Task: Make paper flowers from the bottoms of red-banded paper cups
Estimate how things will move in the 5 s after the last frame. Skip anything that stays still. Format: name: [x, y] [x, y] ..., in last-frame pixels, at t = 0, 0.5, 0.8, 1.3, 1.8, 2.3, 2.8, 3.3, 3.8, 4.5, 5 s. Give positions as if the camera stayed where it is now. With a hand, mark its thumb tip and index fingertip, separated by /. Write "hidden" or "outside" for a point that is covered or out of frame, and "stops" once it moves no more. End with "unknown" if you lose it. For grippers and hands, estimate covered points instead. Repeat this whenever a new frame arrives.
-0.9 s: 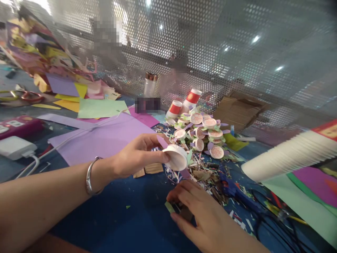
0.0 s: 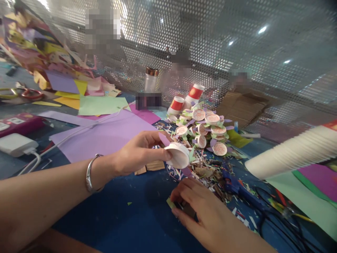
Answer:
white cup-bottom flower with purple and green petals: [177, 155] [178, 156] [179, 158] [180, 159] [179, 156] [178, 153] [178, 153] [177, 152] [177, 153] [178, 160] [175, 182]
small green paper petal: [171, 203] [174, 206] [173, 206] [172, 203] [179, 197] [178, 193] [179, 196] [180, 194] [180, 195] [188, 190] [192, 196]
small brown cardboard square: [189, 210] [194, 214] [197, 216] [195, 213] [197, 216] stops
left hand: [176, 157]/[173, 155] [176, 157]/[173, 155] [176, 158]/[174, 156] [175, 163]/[173, 158] [174, 158]/[172, 154] [178, 156]/[171, 151] [182, 156]/[172, 152] [181, 156]/[171, 151] [182, 156]/[171, 151] [173, 161]/[172, 158] [169, 177]/[175, 178]
right hand: [178, 208]/[172, 206] [188, 202]/[182, 209] [182, 206]/[178, 209] [180, 205]/[176, 207] [192, 193]/[183, 196] [185, 196]/[185, 198] [187, 194]/[183, 197] [185, 195]/[181, 196] [188, 196]/[186, 199] [195, 193]/[195, 200] [198, 197]/[199, 200]

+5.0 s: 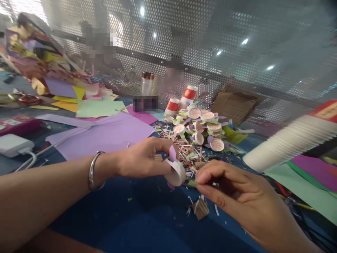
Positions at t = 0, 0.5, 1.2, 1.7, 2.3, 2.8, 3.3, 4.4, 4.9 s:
white cup-bottom flower with purple and green petals: [175, 172] [177, 191] [175, 197] [174, 198] [176, 195] [174, 197] [185, 167] [187, 167] [187, 173]
small green paper petal: [192, 183] [188, 194] [185, 202] [184, 202] [186, 196] [190, 188] [201, 162] [201, 155] [201, 163]
left hand: [169, 169]/[175, 168] [173, 190]/[175, 192] [175, 196]/[164, 190] [173, 197]/[168, 198] [176, 197]/[177, 195] [174, 198]/[177, 191] [184, 172]/[179, 158] [190, 166]/[186, 159] [192, 172]/[187, 165]
right hand: [199, 184]/[200, 187] [190, 192]/[194, 198] [185, 196]/[189, 203] [183, 201]/[185, 203] [187, 193]/[189, 193] [193, 182]/[191, 182] [206, 162]/[198, 163] [196, 168]/[195, 170] [199, 173]/[197, 156]

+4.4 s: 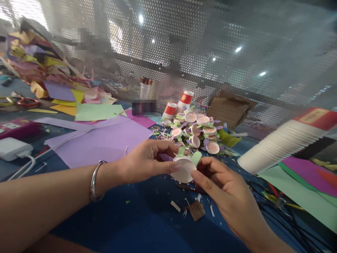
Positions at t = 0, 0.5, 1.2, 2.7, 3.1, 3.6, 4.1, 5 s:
white cup-bottom flower with purple and green petals: [183, 169] [183, 175] [182, 173] [178, 170] [176, 167] [179, 157] [180, 161] [181, 167]
small green paper petal: [196, 158] [196, 165] [196, 167] hidden hidden hidden hidden hidden
left hand: [185, 168]/[182, 162] [187, 174]/[183, 167] [185, 170]/[182, 166] [184, 172]/[176, 160] [184, 167]/[174, 157] [183, 160]/[172, 152] [184, 164]/[176, 151] [186, 172]/[179, 158]
right hand: [192, 171]/[191, 172] [195, 175]/[192, 159] [193, 176]/[190, 160] [192, 171]/[189, 157] [191, 173]/[188, 162] [189, 169]/[188, 165] [183, 178]/[183, 183] [202, 167]/[199, 168]

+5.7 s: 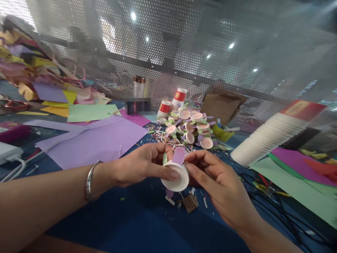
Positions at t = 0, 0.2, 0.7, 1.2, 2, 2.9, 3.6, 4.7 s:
white cup-bottom flower with purple and green petals: [175, 176] [172, 157] [171, 154] [170, 161] [169, 162] [197, 113] stops
left hand: [184, 177]/[173, 163] [178, 159]/[170, 151] [177, 156]/[171, 149] [177, 163]/[168, 152] [179, 162]/[167, 148] [175, 171]/[177, 174] [161, 144]/[157, 154] [142, 119]/[142, 122]
right hand: [188, 163]/[185, 162] [190, 158]/[187, 153] [179, 166]/[178, 170] [181, 170]/[181, 176] [180, 172]/[179, 178] [199, 122]/[200, 125] [210, 134]/[209, 138] [205, 148]/[202, 138]

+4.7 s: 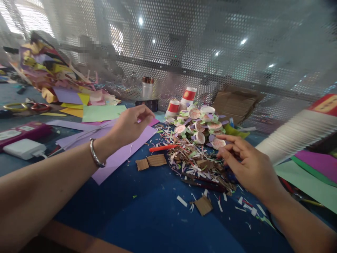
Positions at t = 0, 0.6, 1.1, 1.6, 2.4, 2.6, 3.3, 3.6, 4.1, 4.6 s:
large lavender paper sheet: [112, 149] [111, 146] [113, 154] [113, 155] [111, 136] stops
red-banded paper cup: [190, 95] [190, 95] [190, 95] [190, 95] [190, 95] [190, 95] [192, 94] [192, 88] [200, 79] [168, 162]
left hand: [153, 117]/[152, 121] [135, 136]/[127, 121] [136, 143]/[129, 131] [143, 144]/[137, 135] [190, 95]/[187, 91] [193, 95]/[190, 93] [195, 94]/[191, 92] [197, 91]/[192, 83] [206, 82]/[199, 66] [166, 168]/[186, 159]
right hand: [219, 148]/[215, 137] [227, 146]/[228, 130] [224, 148]/[222, 136] [224, 149]/[219, 142] [223, 151]/[219, 154] [222, 152]/[219, 156] [221, 153]/[218, 156] [221, 153]/[218, 157] [222, 154]/[218, 157] [217, 152]/[216, 158]

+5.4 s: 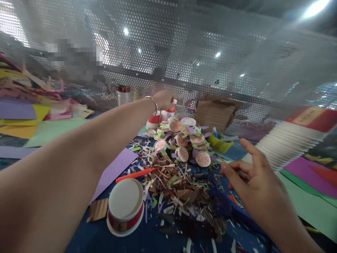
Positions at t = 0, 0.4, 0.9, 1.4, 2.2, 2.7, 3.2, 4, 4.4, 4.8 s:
red-banded paper cup: [126, 207] [126, 207] [126, 207] [126, 207] [126, 207] [126, 207] [104, 202] [58, 192] [6, 217] [6, 217]
red-banded paper cup with gold emblem: [171, 107] [169, 107] [171, 82] hidden hidden hidden hidden hidden hidden hidden
dark scissors: [187, 226] [187, 226] [187, 226] [187, 226] [187, 226] [183, 225] [190, 213] [193, 210] [201, 182] [206, 186]
left hand: [171, 108]/[175, 103] [175, 101]/[173, 97] [169, 76]/[168, 75] [186, 125]/[186, 124] [96, 183]/[104, 173] unknown
right hand: [221, 161]/[240, 139] [218, 163]/[229, 143] [217, 165]/[221, 148] [203, 178]/[204, 159] [199, 192]/[196, 181] [191, 233]/[190, 235] [199, 225]/[197, 226] [195, 220]/[198, 226] [200, 190]/[198, 176] [190, 195]/[188, 191]

